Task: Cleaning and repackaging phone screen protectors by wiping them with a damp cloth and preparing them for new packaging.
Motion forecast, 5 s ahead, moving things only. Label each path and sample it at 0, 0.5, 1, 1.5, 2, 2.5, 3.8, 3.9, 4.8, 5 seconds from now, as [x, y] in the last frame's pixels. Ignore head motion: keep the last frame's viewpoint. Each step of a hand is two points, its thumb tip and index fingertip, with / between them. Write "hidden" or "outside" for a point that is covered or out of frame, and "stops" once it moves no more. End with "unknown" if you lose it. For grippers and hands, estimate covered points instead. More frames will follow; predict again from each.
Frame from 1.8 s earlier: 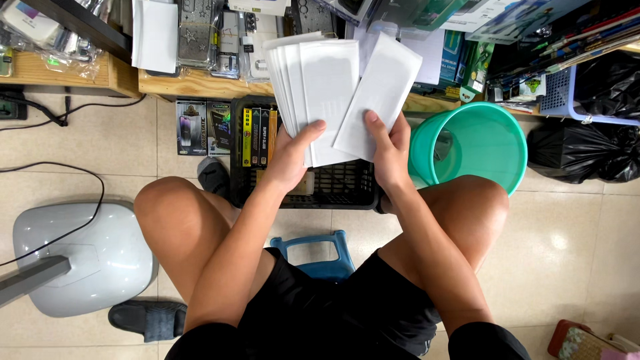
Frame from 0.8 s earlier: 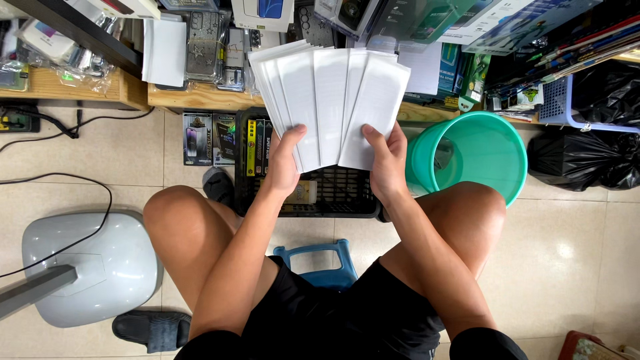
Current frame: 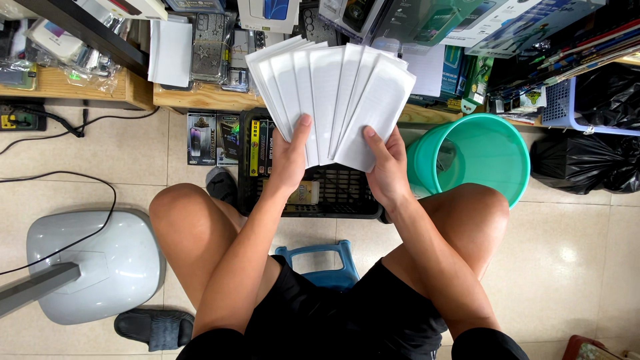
stack of white screen protector sleeves: [329, 103] [328, 104] [332, 101] [333, 101] [342, 99] [338, 98] [298, 125] [298, 125] [325, 141] [317, 142]
left hand: [307, 115]/[306, 111] [307, 117]/[310, 116] [297, 112]/[305, 116] [308, 113]/[307, 114] [301, 116]/[315, 118] [303, 117]/[312, 116] [326, 122]/[284, 89] [343, 136]/[280, 85] [340, 161]/[318, 111] [329, 160]/[325, 114]
right hand: [368, 126]/[370, 122] [367, 127]/[372, 120] [380, 124]/[383, 115] [376, 125]/[386, 106] [384, 124]/[398, 103] [380, 122]/[394, 104] [347, 139]/[350, 111] [378, 118]/[342, 112] [339, 160]/[332, 129] [332, 147]/[336, 129]

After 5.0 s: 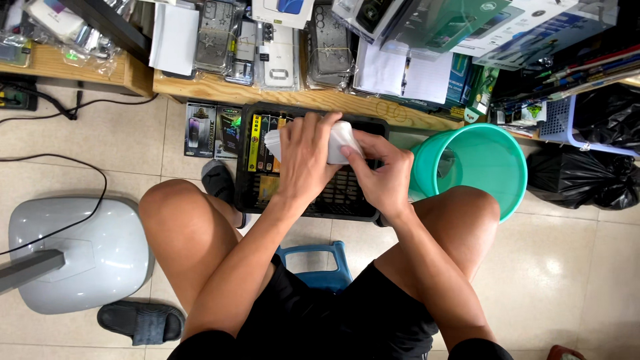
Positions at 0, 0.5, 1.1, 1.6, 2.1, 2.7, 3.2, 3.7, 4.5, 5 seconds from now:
stack of white screen protector sleeves: [325, 143] [320, 132] [306, 128] [300, 131] [276, 151] [259, 139] stops
left hand: [336, 161]/[338, 115] [352, 144]/[308, 99] [351, 141]/[295, 97] [333, 153]/[275, 106] [373, 212]/[373, 180] [368, 220]/[371, 191] [369, 228]/[374, 200] [373, 228]/[376, 200] [382, 227]/[390, 197] [348, 124]/[314, 87]
right hand: [343, 149]/[348, 131] [364, 131]/[337, 136] [381, 126]/[345, 112] [311, 160]/[319, 148] [283, 164]/[287, 164] [274, 145]/[281, 144] [294, 189]/[302, 186] [268, 154]/[277, 155] [267, 160]/[274, 162] [361, 125]/[368, 118]

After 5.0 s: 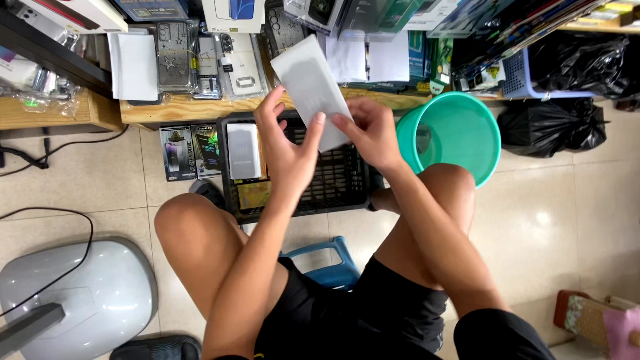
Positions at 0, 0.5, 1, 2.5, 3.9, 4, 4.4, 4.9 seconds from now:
single white protector sleeve: [311, 92] [307, 107] [314, 99] [365, 154] [355, 160] [357, 163] [362, 170] [338, 141]
black glass screen protector: hidden hidden hidden [396, 116] [375, 108] [383, 112] [400, 110] [445, 80]
left hand: [318, 116]/[279, 88] [300, 89]/[305, 97] [312, 85]/[312, 89] [373, 149]/[373, 147] [356, 150]/[356, 155] [358, 150]/[360, 156] [367, 154]/[368, 164] [331, 126]/[338, 123]
right hand: [332, 117]/[337, 109] [324, 169]/[321, 173] [325, 156]/[323, 161] [374, 111]/[379, 118] [375, 117]/[373, 120] [395, 133]/[361, 91] [434, 114]/[380, 78] [492, 79]/[427, 52]

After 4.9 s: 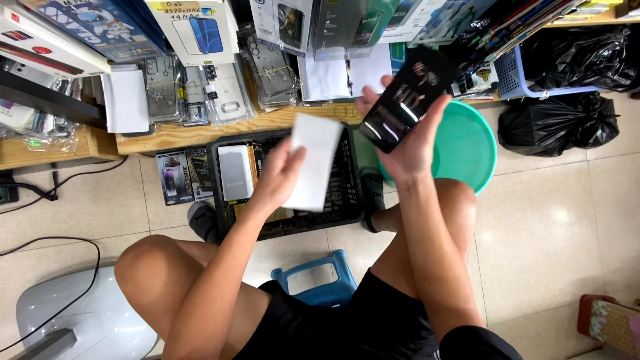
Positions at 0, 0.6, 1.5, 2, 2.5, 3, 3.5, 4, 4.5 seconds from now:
single white protector sleeve: [312, 162] [283, 120] [275, 118] [270, 117] [275, 117] [271, 119] [287, 123] [269, 124] [273, 124]
black glass screen protector: [408, 98] [310, 152] [306, 158] [306, 152] [315, 132] [309, 135] [308, 121] [298, 124] [305, 125]
left hand: [302, 148]/[312, 144] [313, 147]/[285, 115] [276, 126]/[289, 134] [269, 122]/[285, 129] [288, 131]/[290, 141] [280, 129]/[289, 145] [287, 137]/[311, 139] [288, 129]/[294, 138] [292, 129]/[296, 138]
right hand: [454, 95]/[389, 71] [335, 124]/[294, 144] [329, 132]/[288, 144] [326, 128]/[284, 152] [340, 123]/[297, 140] [335, 125]/[291, 143] [308, 142]/[321, 113] [312, 148]/[320, 119] [326, 146]/[329, 122]

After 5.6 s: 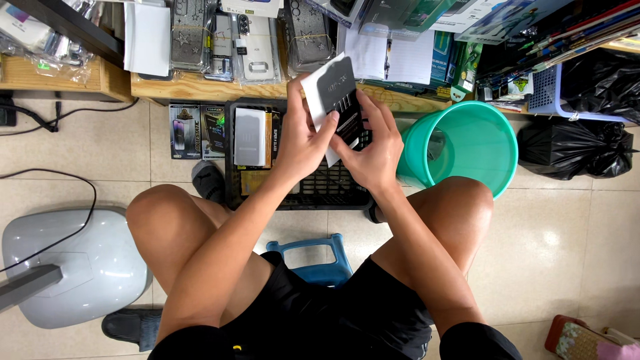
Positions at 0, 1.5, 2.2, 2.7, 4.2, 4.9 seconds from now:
single white protector sleeve: [316, 105] [384, 150] [350, 123] [316, 108] [309, 106] [260, 106]
black glass screen protector: [341, 102] [388, 96] hidden hidden hidden hidden
left hand: [338, 107]/[319, 71] [364, 145]/[345, 162] [349, 121]/[343, 137] [261, 59]/[276, 45] [292, 73]/[301, 72] [321, 108]/[333, 104]
right hand: [328, 129]/[360, 92] [422, 108]/[382, 82] [394, 102]/[368, 95] [335, 123]/[340, 134] [336, 169]/[343, 154] [265, 137]/[273, 144]

